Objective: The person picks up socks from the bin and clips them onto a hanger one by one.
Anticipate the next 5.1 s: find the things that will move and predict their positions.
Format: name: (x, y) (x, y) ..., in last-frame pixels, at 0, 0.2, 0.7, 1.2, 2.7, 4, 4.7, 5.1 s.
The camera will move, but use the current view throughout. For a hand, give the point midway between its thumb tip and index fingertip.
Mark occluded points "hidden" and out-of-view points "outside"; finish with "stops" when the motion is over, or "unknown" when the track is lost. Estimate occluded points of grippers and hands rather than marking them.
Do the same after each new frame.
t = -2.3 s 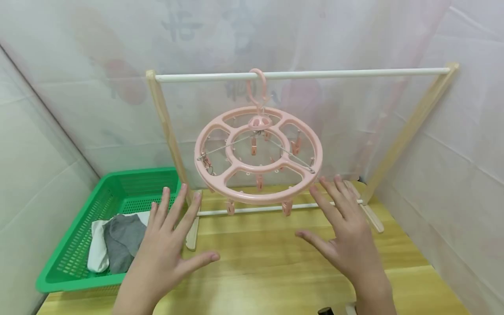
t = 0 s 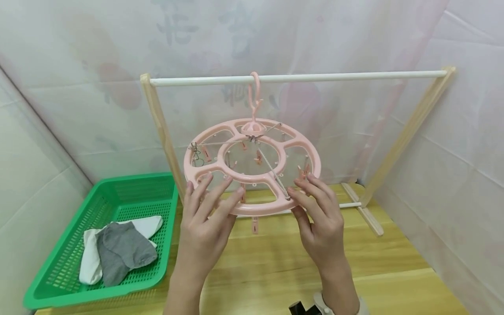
gray sock: (134, 244) (134, 244) (134, 244) (134, 244) (126, 238) (133, 241) (141, 237) (147, 221)
left hand: (246, 201) (240, 200) (240, 201) (241, 202) (158, 247) (154, 260) (136, 220) (142, 214)
right hand: (298, 200) (298, 199) (282, 219) (257, 224) (257, 229) stops

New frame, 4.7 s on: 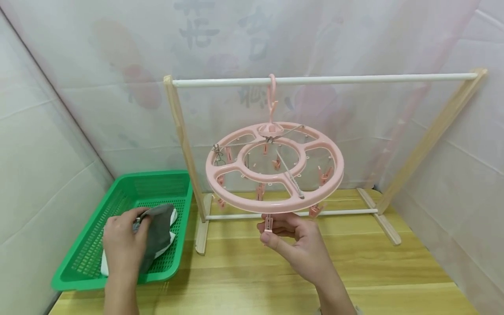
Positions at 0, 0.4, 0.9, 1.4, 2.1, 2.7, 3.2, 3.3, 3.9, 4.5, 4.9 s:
gray sock: (157, 231) (164, 215) (177, 239) (180, 243) (201, 231) (240, 247) (246, 249) (246, 248) (256, 252) (260, 249) (262, 252)
left hand: (153, 214) (159, 208) (171, 212) (205, 258) (198, 216) (236, 229) (248, 228) (249, 230) (261, 237) (267, 235) (267, 233)
right hand: (271, 231) (271, 229) (272, 229) (272, 229) (274, 229) (281, 220) (288, 219) (288, 218) (286, 218) (282, 219) (281, 220)

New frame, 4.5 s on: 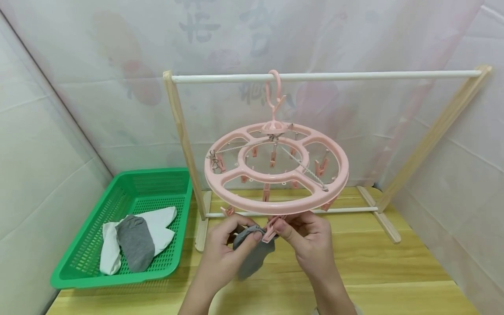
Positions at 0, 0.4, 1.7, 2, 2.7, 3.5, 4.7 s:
pink round clip hanger: (276, 164) (277, 162) (276, 161) (270, 160) (269, 159) (264, 160) (267, 162)
gray sock: (254, 251) (256, 253) (258, 258) (227, 230) stops
left hand: (266, 234) (266, 233) (276, 214) (275, 214) (260, 214) (276, 224) (256, 209)
right hand: (282, 220) (281, 221) (263, 227) (262, 230) (313, 202) (293, 215) (285, 224)

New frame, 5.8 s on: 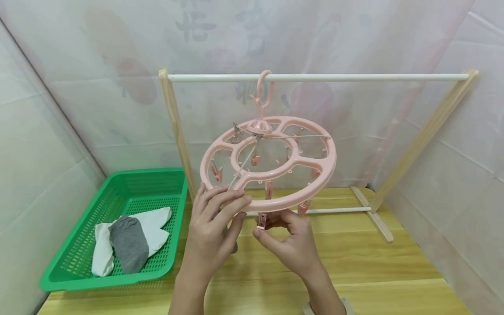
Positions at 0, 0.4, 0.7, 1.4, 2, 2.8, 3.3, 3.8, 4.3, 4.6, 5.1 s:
gray sock: (129, 244) (129, 244) (129, 244) (130, 237) (130, 238) (134, 236) (162, 245) (181, 247) (184, 247) (196, 244) (229, 241)
left hand: (255, 207) (241, 207) (198, 208) (160, 248) (161, 257) (138, 227) (157, 230) (195, 256) (190, 245) (199, 231) (231, 223)

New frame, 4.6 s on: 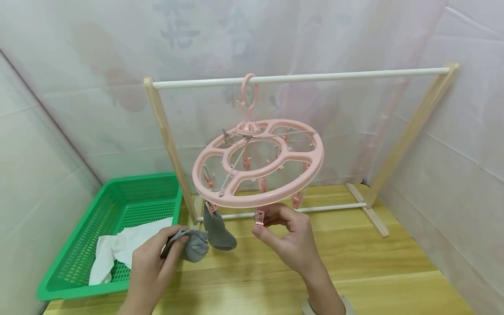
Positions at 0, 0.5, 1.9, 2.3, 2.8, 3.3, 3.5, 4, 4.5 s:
gray sock: (190, 245) (221, 237) (235, 238) (241, 242) (245, 241) (249, 242) (249, 241) (248, 246) (261, 250)
left hand: (193, 233) (224, 222) (241, 229) (247, 233) (250, 232) (253, 233) (254, 232) (252, 230) (272, 216)

